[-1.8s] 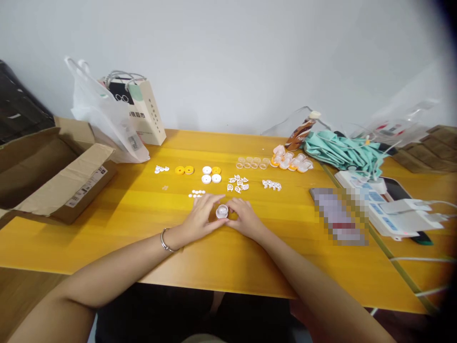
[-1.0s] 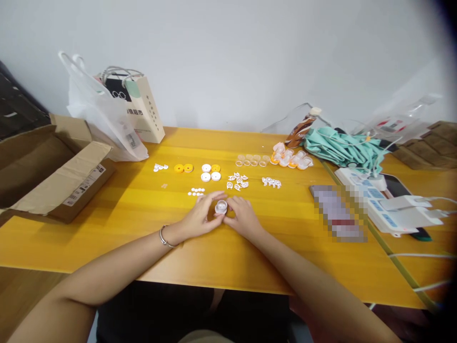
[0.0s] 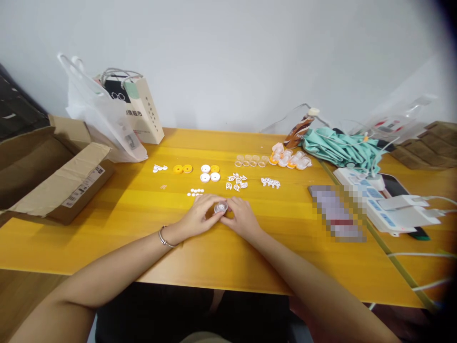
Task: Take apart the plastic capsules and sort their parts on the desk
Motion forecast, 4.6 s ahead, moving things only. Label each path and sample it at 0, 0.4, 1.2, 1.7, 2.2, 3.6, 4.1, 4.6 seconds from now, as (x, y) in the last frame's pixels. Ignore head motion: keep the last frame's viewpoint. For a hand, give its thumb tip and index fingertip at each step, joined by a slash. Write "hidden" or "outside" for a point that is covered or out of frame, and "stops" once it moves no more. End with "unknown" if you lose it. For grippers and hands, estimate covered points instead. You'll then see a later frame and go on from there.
clear plastic dome lid: (221, 206) (218, 179) (238, 158) (240, 157) (231, 161) stops
white plastic disc: (221, 210) (220, 211) (221, 210) (221, 210) (222, 210) (220, 219) (221, 223) (221, 223)
white plastic toy core: hidden (219, 209) (221, 208) (221, 209) (222, 208) (208, 193) (215, 202) (221, 202)
left hand: (223, 213)/(227, 199) (220, 186)/(220, 171) (239, 163)/(239, 154) (239, 160)/(240, 154) (226, 193)/(231, 183) (211, 196)/(212, 191) (219, 207)/(218, 201) (221, 208)/(225, 200)
right hand: (219, 214)/(224, 211) (216, 215)/(225, 211) (217, 215)/(226, 212) (217, 215)/(226, 212) (217, 214)/(226, 211) (220, 228)/(215, 214) (224, 207)/(223, 207) (224, 207)/(222, 209)

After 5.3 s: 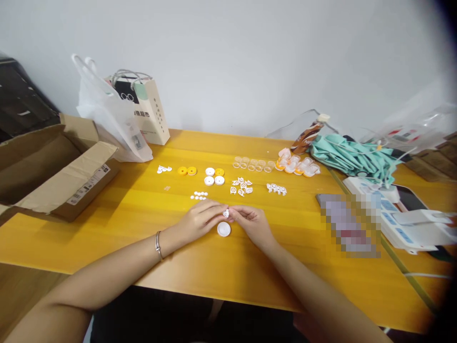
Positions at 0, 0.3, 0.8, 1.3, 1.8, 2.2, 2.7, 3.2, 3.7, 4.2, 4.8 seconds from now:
white plastic toy core: (226, 212) (227, 214) (227, 216) (223, 210) (222, 207) (221, 205) (207, 191) (218, 204) (216, 203) (221, 207) (223, 208)
flat white cutout piece: hidden hidden hidden (229, 210) (229, 210) (227, 211) (236, 202) (241, 192) (239, 198) stops
left hand: (223, 219)/(230, 210) (222, 219)/(230, 211) (221, 219)/(231, 214) (221, 215)/(226, 206) (223, 214)/(224, 205) (222, 211)/(222, 204) (210, 196)/(210, 191) (218, 209)/(219, 202) (216, 206)/(220, 199) (219, 209)/(219, 207) (221, 217)/(224, 206)
right hand: (229, 212)/(226, 212) (229, 214)/(223, 212) (229, 216)/(223, 215) (232, 208)/(228, 209) (227, 215)/(228, 210) (229, 215)/(228, 216) (241, 206)/(240, 208) (242, 189)/(241, 188) (241, 195)/(237, 194) (224, 213)/(220, 211) (225, 216)/(222, 213)

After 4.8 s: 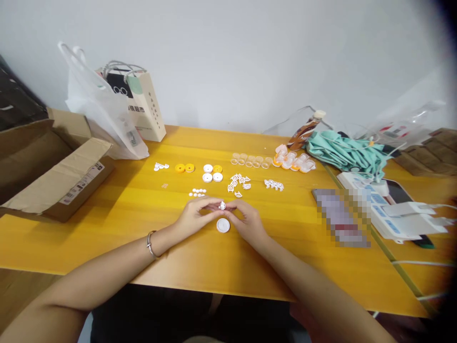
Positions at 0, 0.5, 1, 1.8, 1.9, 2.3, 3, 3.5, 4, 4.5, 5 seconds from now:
flat white cutout piece: hidden hidden hidden (229, 207) (228, 206) (228, 203) (226, 207) (241, 186) (240, 187) hidden hidden
right hand: (224, 212)/(222, 210) (227, 212)/(218, 207) (225, 211)/(221, 209) (229, 205)/(225, 205) (230, 203)/(226, 203) (226, 209)/(226, 199) (232, 211)/(226, 215) (247, 190)/(241, 187) (243, 188)/(240, 186) (238, 191)/(247, 178) (224, 214)/(218, 210)

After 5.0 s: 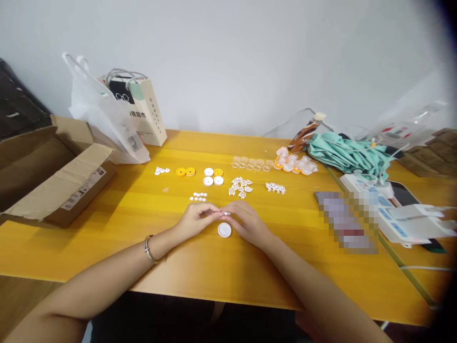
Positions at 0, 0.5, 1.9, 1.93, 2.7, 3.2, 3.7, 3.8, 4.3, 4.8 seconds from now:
white plastic disc: (224, 230) (224, 230) (222, 224) (223, 224) (215, 192) (218, 170) stops
white plastic toy core: (225, 213) (292, 189) (288, 191) stops
left hand: (222, 214)/(224, 215) (220, 218)/(226, 213) (223, 232)/(225, 222) (223, 232)/(225, 222) (215, 196)/(215, 193) (218, 172)/(216, 170) (224, 190)/(225, 188) (225, 213)/(229, 211) (224, 222)/(224, 223) (219, 213)/(218, 215)
right hand: (225, 219)/(219, 214) (292, 181)/(297, 180) (223, 232)/(226, 221) (224, 232)/(227, 222) (225, 232)/(225, 219) (224, 239)/(227, 218) (225, 233)/(228, 220) stops

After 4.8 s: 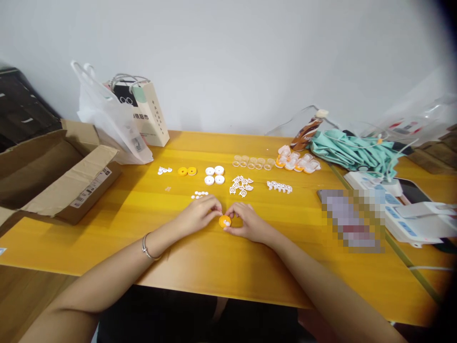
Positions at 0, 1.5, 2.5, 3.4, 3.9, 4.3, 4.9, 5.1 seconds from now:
small white plastic cap: (227, 223) hidden hidden (202, 190) (194, 193) (194, 195) stops
left hand: (219, 211)/(219, 213) (227, 221)/(230, 220) (227, 223)/(229, 224) (204, 189)/(200, 190) (195, 191)/(194, 193) (195, 187)/(194, 189) (224, 219)/(222, 219) (220, 218)/(222, 218)

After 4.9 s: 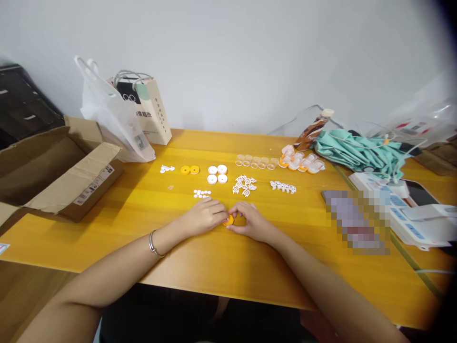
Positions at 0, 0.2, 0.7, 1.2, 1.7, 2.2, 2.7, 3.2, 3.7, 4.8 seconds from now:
left hand: (227, 219)/(225, 218) (224, 218)/(225, 217) (224, 220)/(227, 221) (224, 220)/(227, 220) (224, 217)/(224, 216) (225, 217)/(223, 217) (226, 216)/(226, 217) (226, 214)/(225, 214) (201, 195)/(201, 194) (167, 183)/(164, 185)

